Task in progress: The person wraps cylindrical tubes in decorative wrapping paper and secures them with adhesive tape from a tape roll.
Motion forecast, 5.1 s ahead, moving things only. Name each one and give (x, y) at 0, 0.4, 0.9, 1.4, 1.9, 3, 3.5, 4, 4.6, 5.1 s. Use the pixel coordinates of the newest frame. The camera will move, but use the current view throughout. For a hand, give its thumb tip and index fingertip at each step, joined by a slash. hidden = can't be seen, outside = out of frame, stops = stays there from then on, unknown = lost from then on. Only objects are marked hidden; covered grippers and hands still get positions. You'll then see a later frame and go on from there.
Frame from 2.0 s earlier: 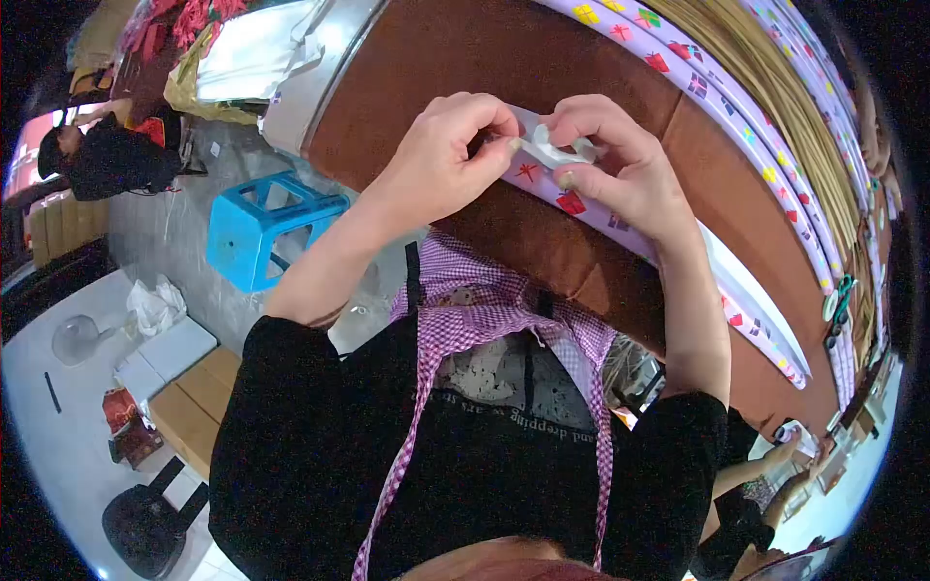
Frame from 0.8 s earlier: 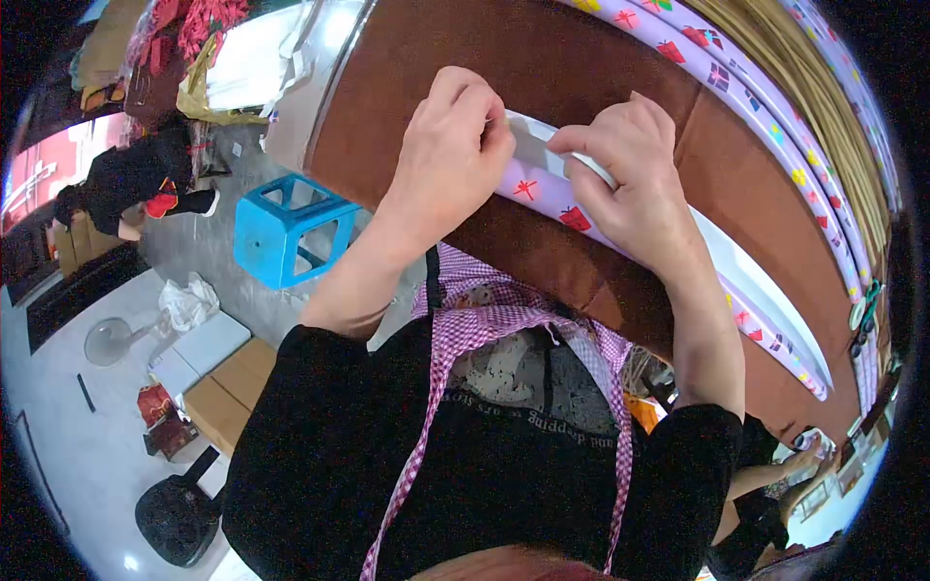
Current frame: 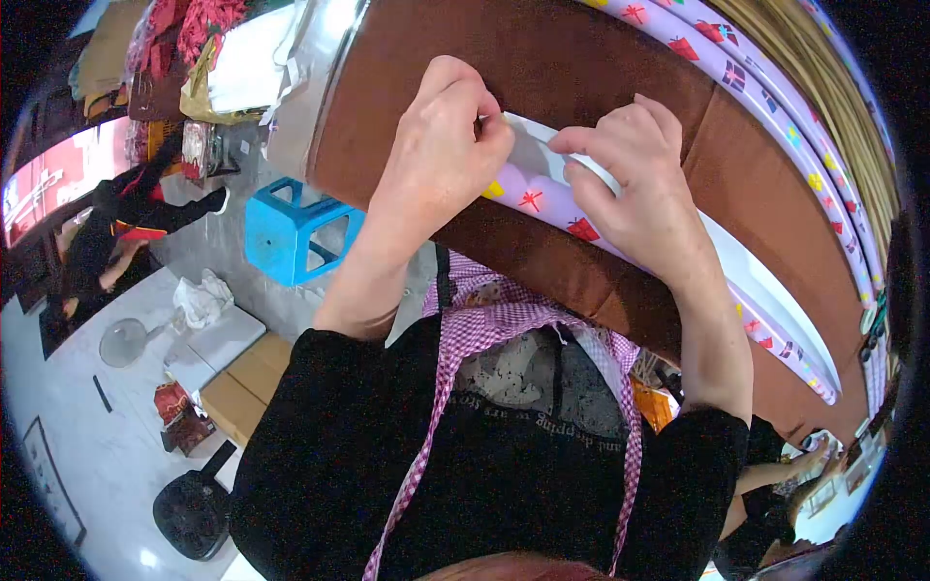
purple gift-print wrapping paper roll: (756, 330) (758, 324) (761, 326) (763, 334) (762, 338) (763, 350) (761, 366) (765, 349) (768, 317) (768, 311)
white tape roll: (596, 171) (591, 167) (585, 160) (577, 159) (570, 153) (572, 145) (631, 173) (759, 296) (759, 281) (756, 265)
left hand: (489, 119)/(482, 115) (495, 124)/(483, 118) (493, 121)/(479, 119) (493, 119)/(473, 116) (489, 116)/(468, 110) (539, 201)/(533, 156) (536, 198)/(528, 160) (529, 201)/(531, 152) (532, 209)/(530, 147) (531, 207)/(525, 145)
right hand: (579, 167)/(567, 148) (577, 161)/(566, 143) (573, 153)/(563, 138) (571, 154)/(564, 141) (567, 153)/(562, 137) (561, 148)/(555, 135) (619, 166)/(605, 135) (740, 265)/(736, 250) (740, 268)/(737, 245) (744, 262)/(733, 239)

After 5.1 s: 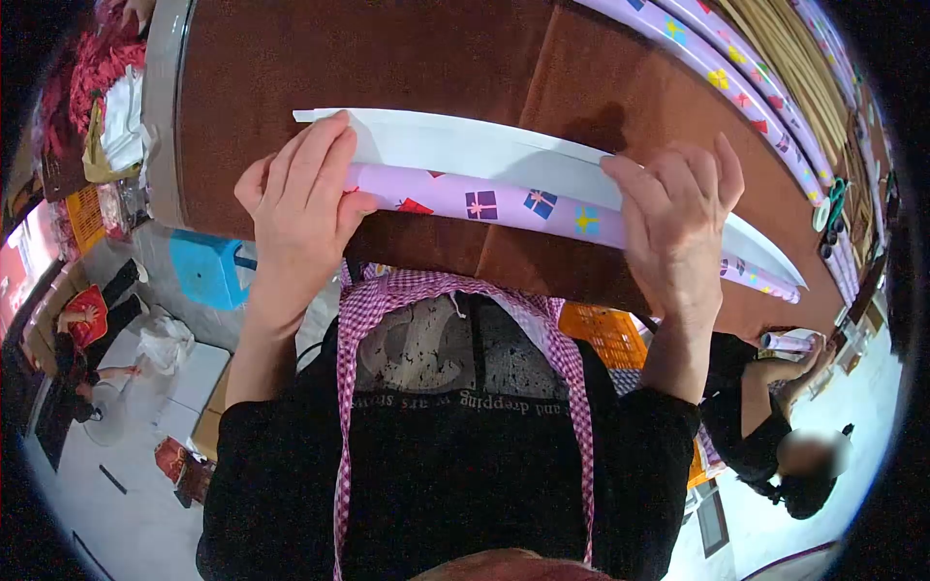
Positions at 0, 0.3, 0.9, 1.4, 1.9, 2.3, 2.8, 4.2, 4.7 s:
purple gift-print wrapping paper roll: (674, 243) (673, 242) (679, 262) (685, 257) (697, 261) (700, 263) (698, 260) stops
white tape roll: (654, 189) (652, 185) (643, 180) (644, 183) (636, 188) (668, 199) (752, 259) (758, 245) (757, 242)
left hand: (370, 193)/(347, 134) (370, 192)/(347, 134) (378, 181)/(359, 131) (530, 210)/(524, 153) (577, 223)/(589, 173) (577, 219)/(596, 179) (572, 218)/(599, 175) (571, 226)/(602, 172) (602, 230)/(632, 180)
right hand: (640, 187)/(618, 165) (635, 186)/(613, 161) (632, 188)/(617, 165) (627, 192)/(621, 168) (623, 192)/(628, 176) (650, 196)/(646, 164) (737, 240)/(736, 229) (746, 243)/(742, 222) (745, 247)/(743, 226)

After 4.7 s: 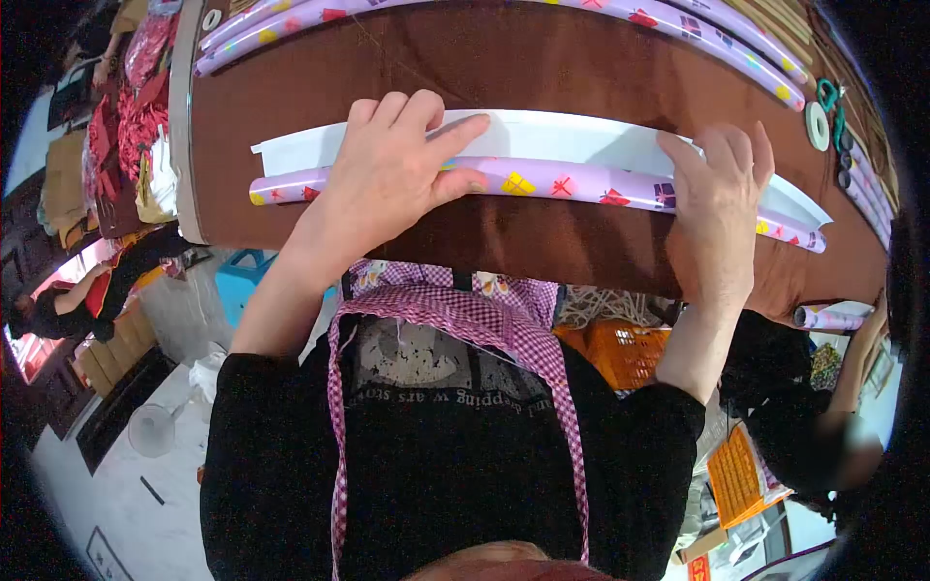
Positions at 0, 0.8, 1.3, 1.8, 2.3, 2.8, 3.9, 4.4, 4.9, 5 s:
purple gift-print wrapping paper roll: (603, 186) (602, 181) (596, 185) (584, 193) (597, 184) (592, 180) (601, 186) (615, 186) stops
white tape roll: (699, 151) (699, 152) (696, 153) (700, 159) (698, 146) (690, 147) (811, 223) (810, 211) (805, 203) (804, 201)
left hand: (470, 182)/(480, 124) (628, 206)/(630, 145) (542, 205)/(542, 176) (531, 212)/(539, 184) (604, 214)/(613, 158) (644, 197)/(647, 142) (635, 206)/(652, 144) (629, 213)/(651, 143) stops
right hand: (687, 164)/(671, 138) (689, 160)/(673, 139) (683, 160)/(668, 146) (685, 166)/(668, 147) (686, 154)/(669, 136) (685, 159)/(676, 143) (796, 204)/(792, 191) (792, 210)/(787, 190) (790, 211)/(784, 186) (792, 208)/(784, 182)

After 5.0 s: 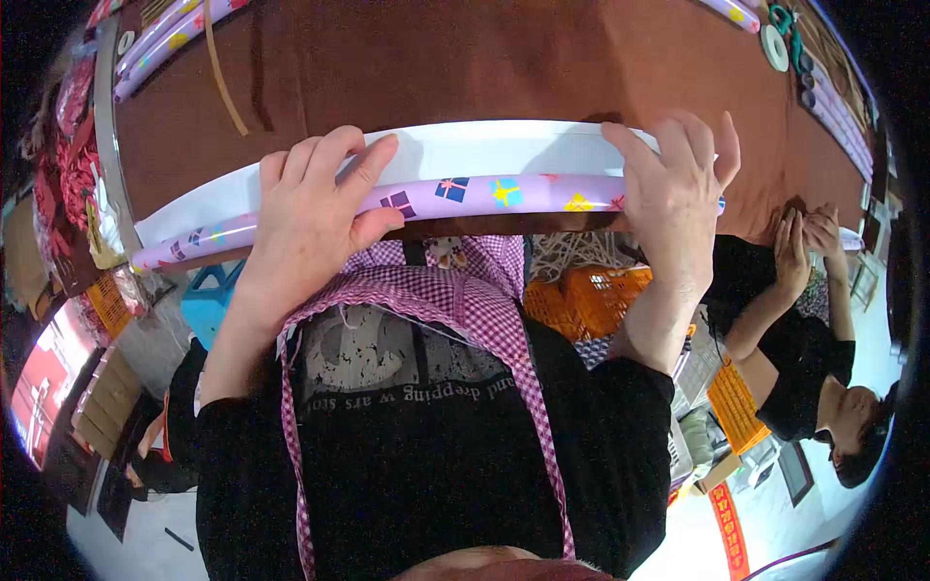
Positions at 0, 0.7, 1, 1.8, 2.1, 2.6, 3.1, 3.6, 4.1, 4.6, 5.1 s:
purple gift-print wrapping paper roll: (331, 212) (341, 214) (385, 207) (385, 220) (390, 215) (395, 213) (396, 208) (398, 206) (392, 211) (385, 214) (439, 212)
white tape roll: (655, 147) (646, 152) (642, 149) (717, 184) (737, 196) (732, 200) (729, 190) (727, 170) (720, 163) (718, 163) (748, 192)
left hand: (387, 222)/(388, 145) (485, 210)/(491, 141) (559, 208)/(562, 144) (565, 198)/(577, 140) (567, 201)/(580, 143) (569, 205)/(582, 143) (566, 204)/(582, 145) (567, 207)/(581, 145) (582, 212)/(587, 143) (659, 205)/(660, 141) (671, 202)/(678, 153)
right hand: (637, 159)/(616, 129) (631, 163)/(612, 131) (627, 163)/(613, 131) (704, 171)/(694, 156) (721, 174)/(715, 162) (719, 177)/(711, 166) (720, 175)/(708, 158) (715, 176)/(705, 156) (708, 170)/(699, 150) (704, 167)/(696, 151) (737, 178)/(736, 157)

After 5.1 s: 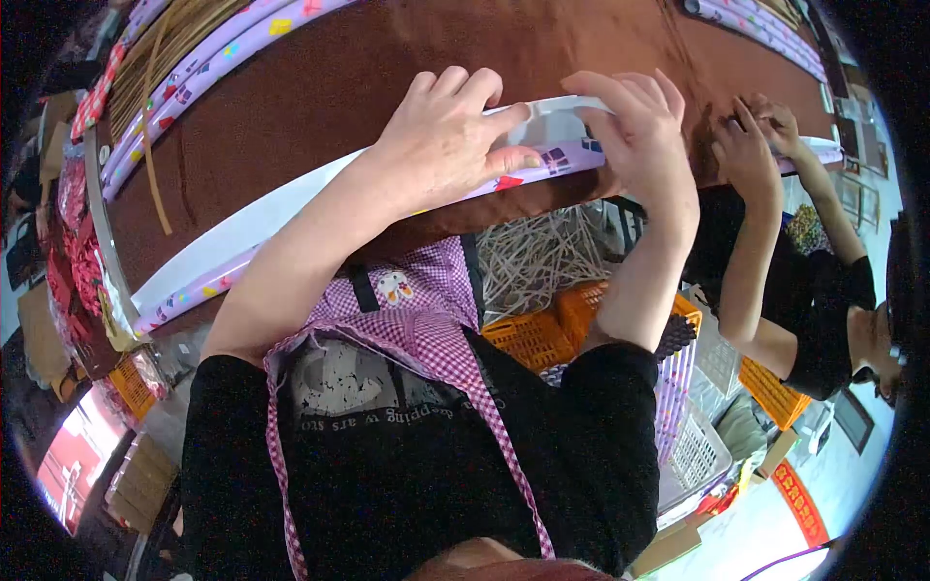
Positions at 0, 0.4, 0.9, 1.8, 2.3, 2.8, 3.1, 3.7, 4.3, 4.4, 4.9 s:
purple gift-print wrapping paper roll: (298, 240) (307, 240) (318, 240) (307, 239) stops
white tape roll: (613, 116) (636, 120) (629, 109) (605, 104) (603, 106) (618, 112) (616, 116) (615, 121) stops
right hand: (594, 108)/(579, 87) (615, 106)/(606, 97) (609, 110)/(598, 95) (589, 101)/(602, 90) (592, 98)/(602, 87) (607, 103)/(600, 77) (607, 106)/(599, 84) (606, 107)/(605, 96) (606, 108)/(606, 100) (606, 108)/(606, 101) (612, 123)/(605, 107)

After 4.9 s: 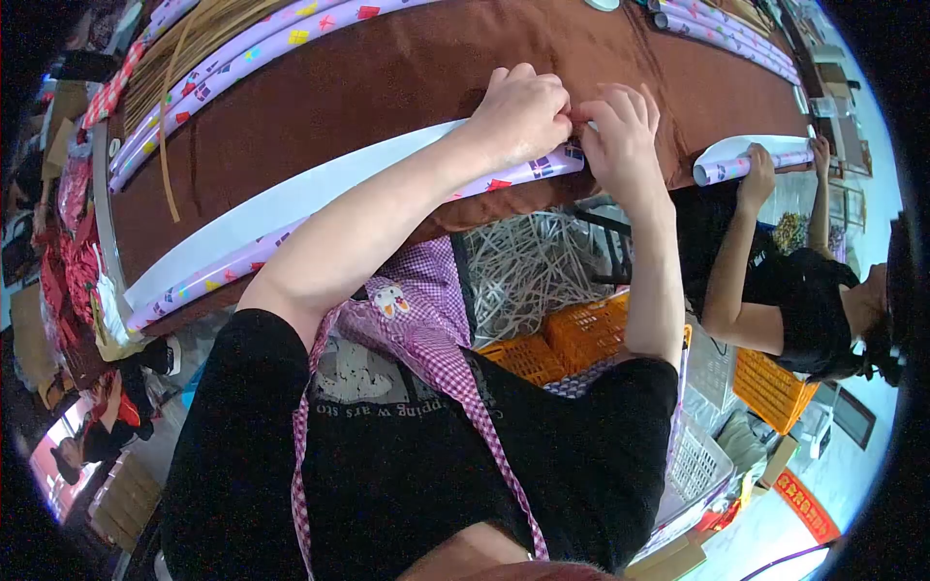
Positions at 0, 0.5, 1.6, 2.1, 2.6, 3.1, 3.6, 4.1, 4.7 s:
purple gift-print wrapping paper roll: (305, 232) (304, 232) (312, 223) (312, 228) (310, 226) (298, 235) (300, 227) (301, 213) (316, 218)
white tape roll: (594, 128) (658, 95) (583, 108) (586, 97) (605, 75) stops
left hand: (560, 122)/(557, 117) (564, 116)/(561, 112) (558, 91)/(588, 82) (568, 88)/(583, 49) (546, 50)/(557, 27) (543, 45)/(550, 25) (485, 181)/(470, 159) (215, 275)/(197, 249) (213, 276)/(195, 249)
right hand: (586, 128)/(579, 113) (659, 99)/(662, 92) (612, 108)/(595, 94) (589, 107)/(612, 55) (602, 80)/(610, 65) (494, 198)/(499, 152) (519, 170)/(508, 142) (491, 164)/(496, 110) (329, 199)/(344, 166)

